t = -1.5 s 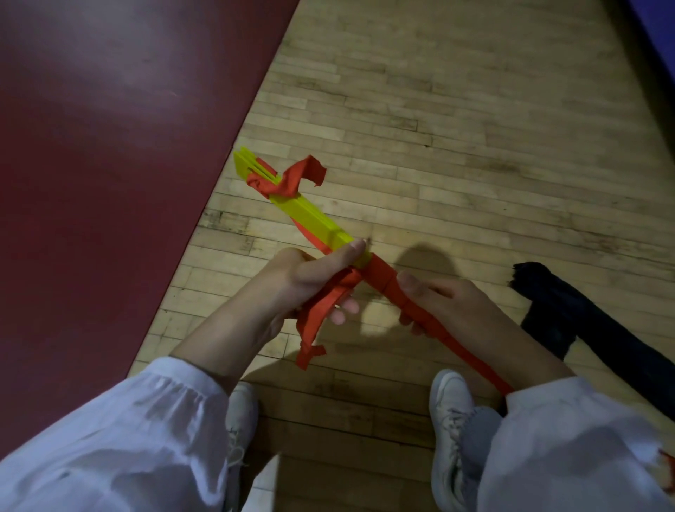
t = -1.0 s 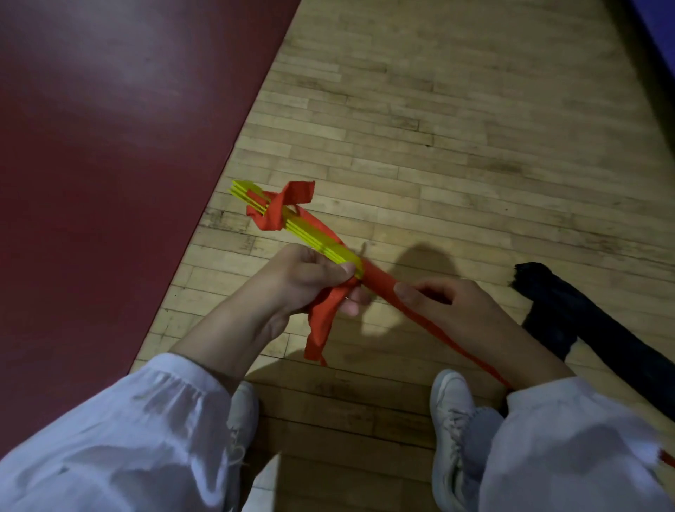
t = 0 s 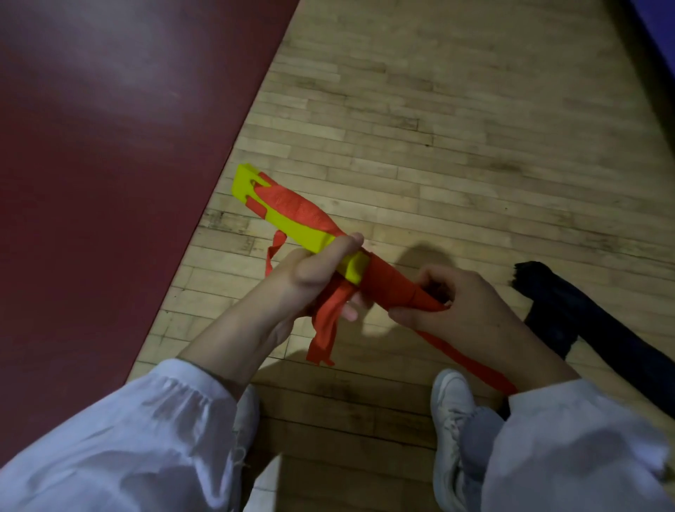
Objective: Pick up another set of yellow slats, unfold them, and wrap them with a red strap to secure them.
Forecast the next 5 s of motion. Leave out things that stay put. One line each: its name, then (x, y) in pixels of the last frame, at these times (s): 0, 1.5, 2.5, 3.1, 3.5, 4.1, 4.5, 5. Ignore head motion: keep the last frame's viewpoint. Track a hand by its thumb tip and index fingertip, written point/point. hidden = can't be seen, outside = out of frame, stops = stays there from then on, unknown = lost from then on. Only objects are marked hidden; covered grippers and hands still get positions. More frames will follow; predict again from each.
yellow slats bundle with red strap: (406, 296) (405, 304) (408, 289) (408, 312) (413, 315) (408, 299) (410, 294) (408, 311)
left hand: (366, 234)/(373, 278) (358, 251)/(366, 286) (363, 246)/(370, 285) (362, 233)/(368, 283) (374, 238)/(376, 286) (363, 235)/(360, 285) (354, 251)/(360, 280) (347, 266)/(351, 289)
right hand: (384, 310)/(401, 301) (402, 281)/(382, 294) (397, 289)/(404, 277) (400, 290)/(386, 290) (408, 284)/(386, 315) (405, 281)/(390, 281) (397, 291)/(388, 289) (395, 297)/(394, 292)

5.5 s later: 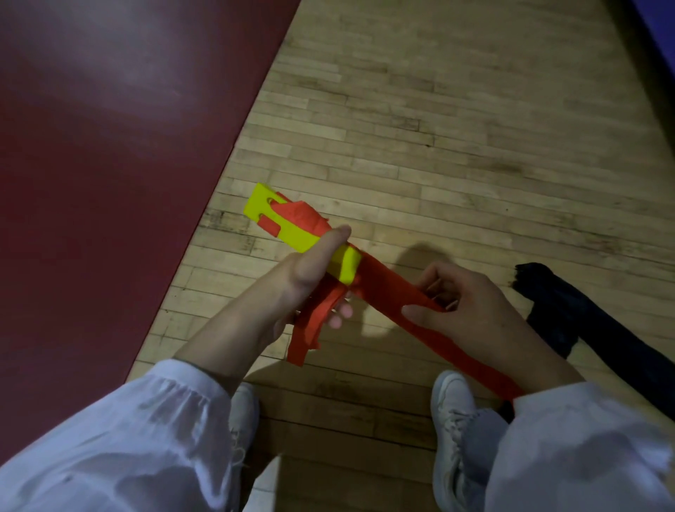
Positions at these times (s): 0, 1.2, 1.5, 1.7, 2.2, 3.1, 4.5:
yellow slats bundle with red strap: (411, 303) (415, 303) (412, 303) (410, 303) (411, 292) (416, 318) (417, 318)
left hand: (355, 225)/(365, 288) (360, 222)/(361, 286) (350, 237)/(353, 279) (346, 244)/(354, 276) (345, 230)/(359, 276) (350, 222)/(361, 281) (337, 249)/(349, 277)
right hand: (396, 306)/(406, 293) (414, 269)/(396, 318) (409, 276)/(397, 312) (411, 275)/(396, 307) (397, 292)/(405, 297) (408, 282)/(395, 332) (407, 286)/(407, 312)

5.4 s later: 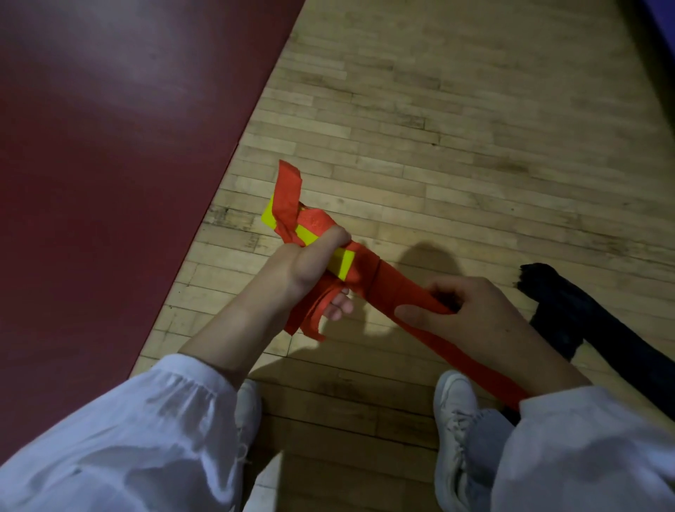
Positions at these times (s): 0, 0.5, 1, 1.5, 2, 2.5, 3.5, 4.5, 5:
yellow slats bundle with red strap: (420, 304) (422, 319) (426, 317) (424, 318) (426, 298) (425, 306) (430, 321) (429, 294) (422, 308)
left hand: (357, 236)/(353, 286) (358, 235)/(365, 280) (359, 241)/(359, 275) (347, 255)/(363, 271) (348, 253)/(360, 273) (354, 236)/(356, 271) (361, 223)/(357, 266) (341, 234)/(349, 264) (350, 232)/(350, 258)
right hand: (400, 306)/(405, 308) (415, 273)/(395, 307) (415, 278)/(397, 306) (415, 279)/(396, 301) (404, 294)/(406, 294) (400, 298)/(404, 300) (417, 279)/(402, 316) (404, 289)/(412, 293) (393, 315)/(406, 307)

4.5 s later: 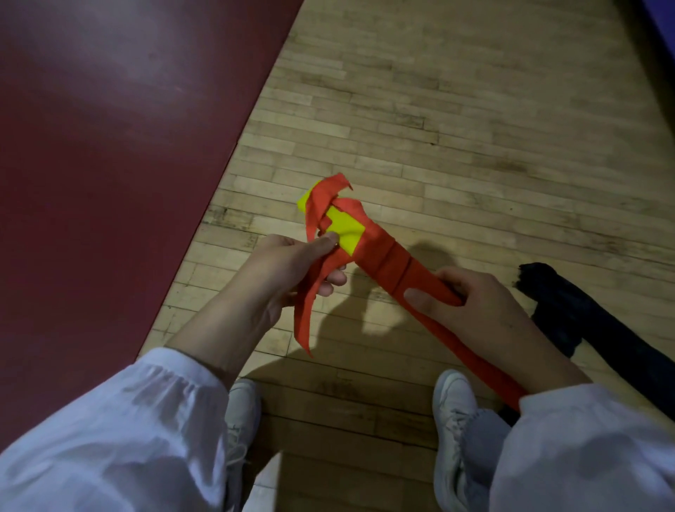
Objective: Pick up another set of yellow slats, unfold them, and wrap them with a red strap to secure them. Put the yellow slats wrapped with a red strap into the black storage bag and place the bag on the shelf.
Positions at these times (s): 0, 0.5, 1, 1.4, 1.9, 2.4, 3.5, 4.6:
yellow slats bundle with red strap: (427, 293) (421, 307) (422, 330) (437, 337) (421, 341) (439, 384) (638, 386) (603, 335)
black storage bag with strap: (611, 334) (611, 334) (611, 334) (611, 334) (611, 334) (611, 334) (611, 334) (635, 362)
left hand: (340, 234)/(347, 264) (348, 231)/(349, 258) (360, 248)/(353, 264) (355, 286)/(372, 288) (346, 322)/(351, 315) (392, 341)/(390, 338) (636, 363)/(632, 342) (572, 335)/(589, 336)
right hand: (403, 288)/(410, 292) (391, 315)/(405, 307) (388, 338)/(400, 324) (399, 351)/(416, 336) (395, 347)/(424, 346) (424, 392)/(421, 326) (623, 393)/(631, 372) (590, 337)/(604, 325)

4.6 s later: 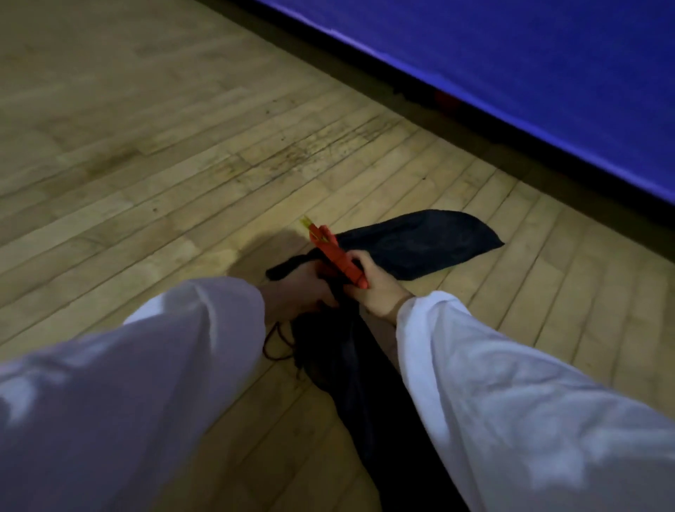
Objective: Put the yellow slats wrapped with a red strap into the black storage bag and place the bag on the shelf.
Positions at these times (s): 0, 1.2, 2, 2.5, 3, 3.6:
yellow slats bundle with red strap: (350, 270) (370, 276) (368, 358) (328, 313) (363, 317) (381, 315)
black storage bag with strap: (406, 245) (417, 243) (403, 224) (346, 216) (325, 222) (328, 232)
left hand: (329, 305)/(344, 286) (360, 281)/(379, 255) (397, 317)/(381, 268) (318, 233)/(306, 237) (333, 299)/(339, 308) (379, 312)/(348, 299)
right hand: (344, 288)/(341, 257) (377, 292)/(376, 266) (387, 255)/(378, 255) (339, 302)/(339, 335) (351, 284)/(355, 291) (386, 258)/(368, 279)

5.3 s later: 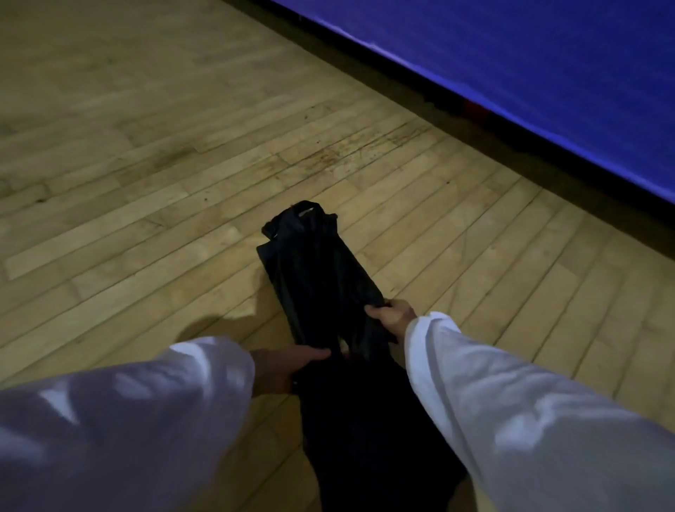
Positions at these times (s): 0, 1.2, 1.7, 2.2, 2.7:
black storage bag with strap: (361, 301) outside hidden hidden hidden
long black storage bag: (332, 380) outside hidden hidden hidden
left hand: (333, 358)/(329, 364) outside unknown
right hand: (365, 313)/(374, 316) outside unknown

